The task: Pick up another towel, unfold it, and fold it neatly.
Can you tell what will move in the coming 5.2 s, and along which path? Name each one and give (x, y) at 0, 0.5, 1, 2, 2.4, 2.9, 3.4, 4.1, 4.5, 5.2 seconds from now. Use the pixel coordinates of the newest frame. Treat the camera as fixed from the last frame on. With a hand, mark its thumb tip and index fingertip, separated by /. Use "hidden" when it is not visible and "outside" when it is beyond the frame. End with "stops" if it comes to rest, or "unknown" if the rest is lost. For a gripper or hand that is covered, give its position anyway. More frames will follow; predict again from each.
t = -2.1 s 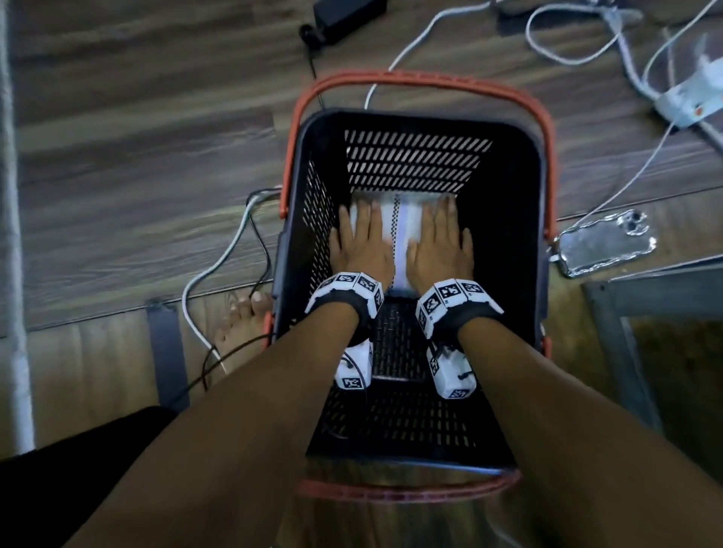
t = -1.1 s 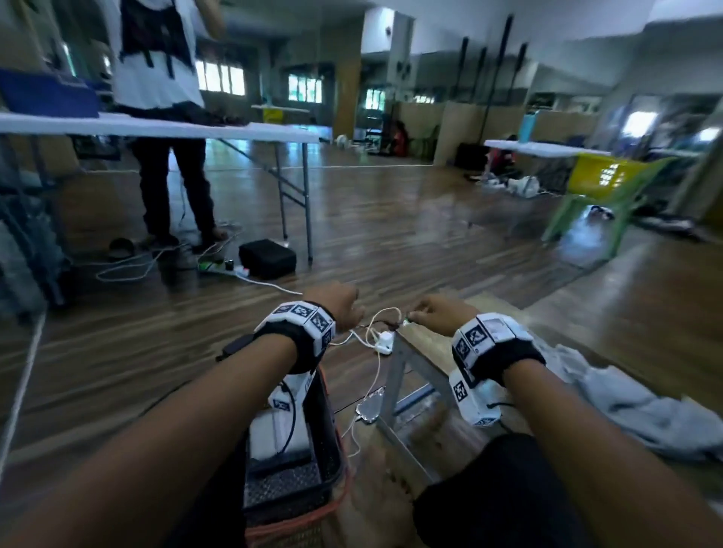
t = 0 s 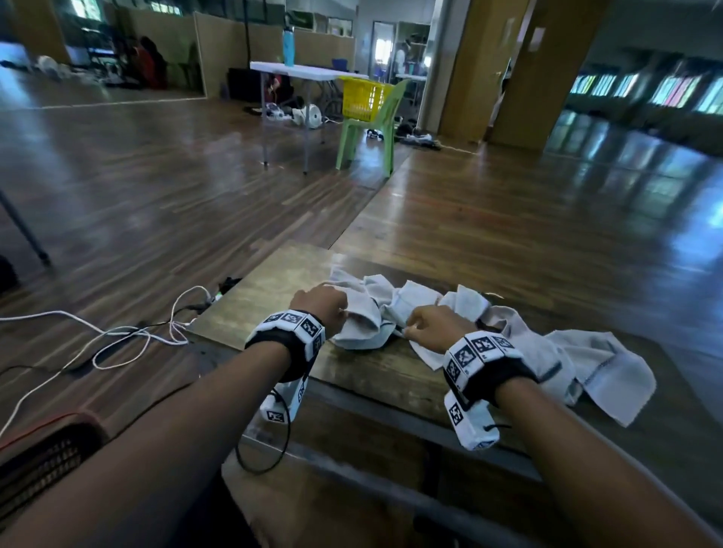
white towel with checkered stripe: (361, 314) (358, 306) (416, 279) (466, 357) (449, 353) (496, 352) (537, 331) (504, 369) (511, 364) (572, 309)
left hand: (345, 307)/(347, 303) (353, 310)/(353, 306) (349, 218)/(354, 220) (423, 350)/(432, 344) (422, 362)/(425, 355) (441, 305)/(434, 306) (440, 245)/(432, 251) (540, 206)/(519, 211) (530, 224)/(508, 225) (447, 232)/(425, 236)
right hand: (402, 330)/(410, 331) (375, 317)/(380, 319) (462, 228)/(467, 235) (535, 356)/(523, 344) (455, 373)/(454, 366) (548, 298)/(539, 295) (675, 229)/(657, 233) (558, 244)/(547, 229) (558, 220)/(563, 220) outside

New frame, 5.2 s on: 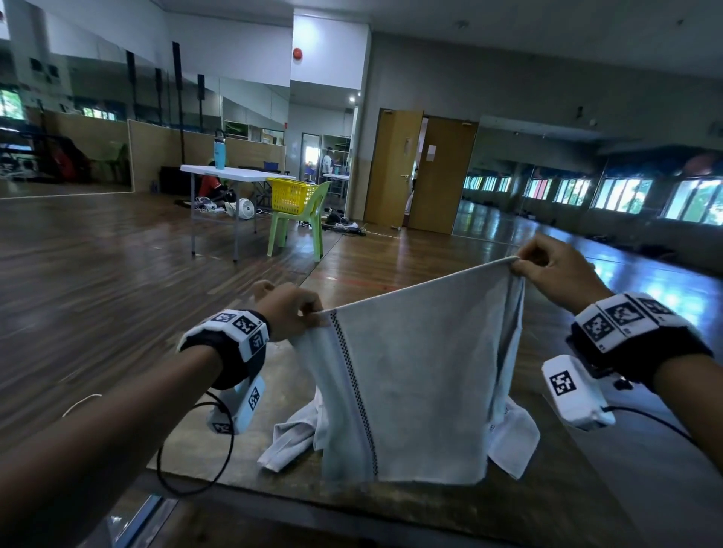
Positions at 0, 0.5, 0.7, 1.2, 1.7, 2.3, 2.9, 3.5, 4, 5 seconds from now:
white towel with checkered stripe: (412, 379) (370, 405) (373, 414) (393, 417) (410, 422) (422, 383) (458, 314) (427, 263) (415, 286) (390, 384)
left hand: (330, 320)/(311, 325) (371, 306)/(363, 308) (377, 306)/(366, 306) (370, 320)/(361, 327) (388, 341)/(374, 346) (353, 340)/(337, 353) (314, 126)/(302, 141) outside/(287, 6) (318, 58)/(311, 69) (310, 261)/(302, 267)
right hand: (510, 264)/(517, 266) (385, 347)/(390, 325) (376, 337)/(385, 337) (393, 331)/(395, 328) (413, 308)/(416, 310) (473, 240)/(474, 247) (647, 113)/(661, 107) (688, 11)/outside (576, 101)/(589, 93) (509, 288)/(511, 286)

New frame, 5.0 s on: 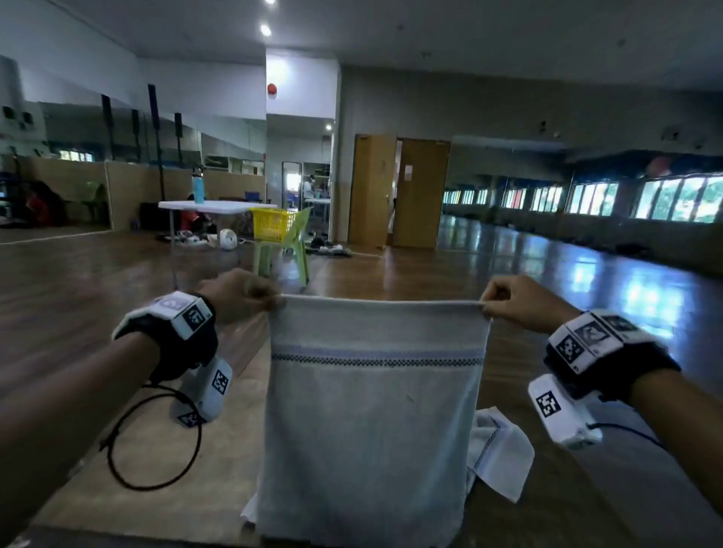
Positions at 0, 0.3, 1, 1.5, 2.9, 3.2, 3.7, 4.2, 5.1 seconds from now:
white towel with checkered stripe: (371, 424) (360, 528) (360, 521) (361, 516) (360, 518) (360, 517) (377, 493) (372, 414) (360, 493)
left hand: (281, 301)/(273, 308) (279, 447)/(281, 446) (308, 432)/(304, 434) (314, 432)/(306, 435) (296, 438)/(301, 425) (296, 427)/(296, 424) (286, 411)/(287, 410) (277, 320)/(276, 320) (280, 454)/(278, 456)
right hand: (481, 312)/(482, 311) (454, 463)/(458, 460) (434, 463)/(434, 462) (434, 461)/(435, 462) (436, 462)/(432, 456) (446, 454)/(442, 454) (498, 433)/(486, 434) (473, 337)/(470, 335) (442, 479)/(439, 480)

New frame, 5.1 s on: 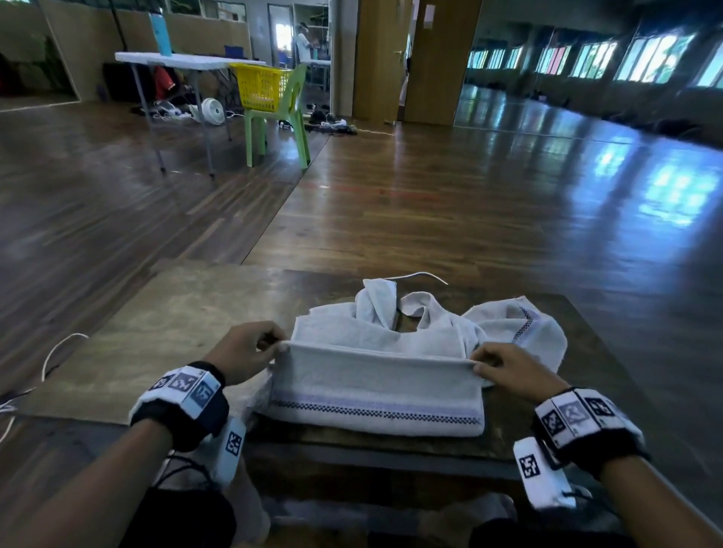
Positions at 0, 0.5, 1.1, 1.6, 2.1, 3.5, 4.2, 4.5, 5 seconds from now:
white towel with checkered stripe: (378, 384) (377, 367) (379, 368) (378, 370) (378, 359) (391, 374) (389, 378) (383, 378) (351, 372)
left hand: (285, 345)/(283, 346) (299, 316)/(299, 317) (304, 320)/(304, 320) (293, 339)/(290, 330) (280, 313)/(282, 307) (333, 407)/(329, 410) (327, 416)/(323, 414) (293, 394)/(283, 392) (299, 394)/(282, 403)
right hand: (472, 371)/(470, 372) (458, 335)/(453, 333) (457, 336)/(452, 337) (477, 352)/(470, 350) (487, 334)/(476, 325) (466, 413)/(460, 415) (470, 420)/(461, 422) (428, 364)/(425, 369) (331, 332)/(321, 314)

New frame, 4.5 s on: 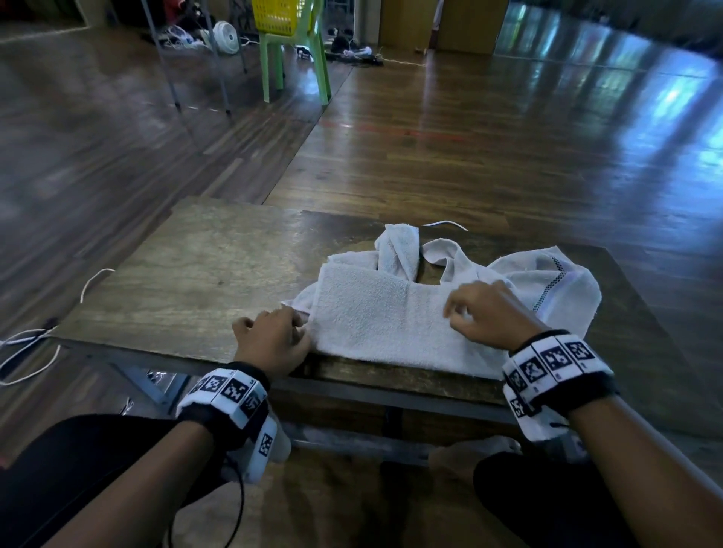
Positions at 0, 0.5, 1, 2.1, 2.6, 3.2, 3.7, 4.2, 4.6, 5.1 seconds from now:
white towel with checkered stripe: (401, 322) (369, 315) (366, 303) (396, 325) (401, 325) (406, 329) (420, 305) (415, 324) (410, 362) (410, 365)
left hand: (310, 333)/(300, 331) (316, 334)/(299, 341) (322, 318)/(310, 311) (411, 397)/(415, 376) (420, 391)/(426, 383) (412, 288)/(406, 261) (436, 262)/(424, 255) (379, 289)/(369, 285) (380, 321)/(364, 316) (377, 309)/(375, 307)
right hand: (450, 311)/(447, 316) (349, 274)/(339, 255) (345, 243)/(346, 243) (450, 311)/(448, 312) (452, 309)/(448, 299) (450, 299)/(450, 291) (449, 306)/(453, 269) (469, 299)/(465, 288) (446, 324)/(451, 316) (447, 328)/(447, 319)

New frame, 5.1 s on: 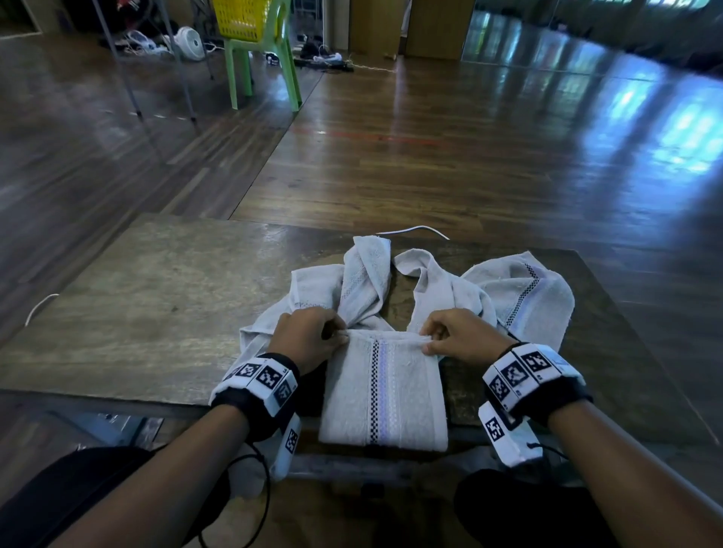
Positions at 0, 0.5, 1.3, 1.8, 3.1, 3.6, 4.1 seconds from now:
white towel with checkered stripe: (384, 390) (389, 389) (391, 385) stops
left hand: (348, 332)/(345, 328) (353, 329)/(354, 327) (351, 325)/(350, 329) (354, 330)/(355, 330) (352, 327)/(350, 329) (370, 340)/(373, 331) (376, 365)/(357, 327)
right hand: (422, 347)/(422, 337) (433, 347)/(433, 332) (433, 334)/(433, 330) (434, 341)/(435, 331) (432, 330)/(432, 327) (419, 342)/(420, 335) (408, 368)/(421, 333)

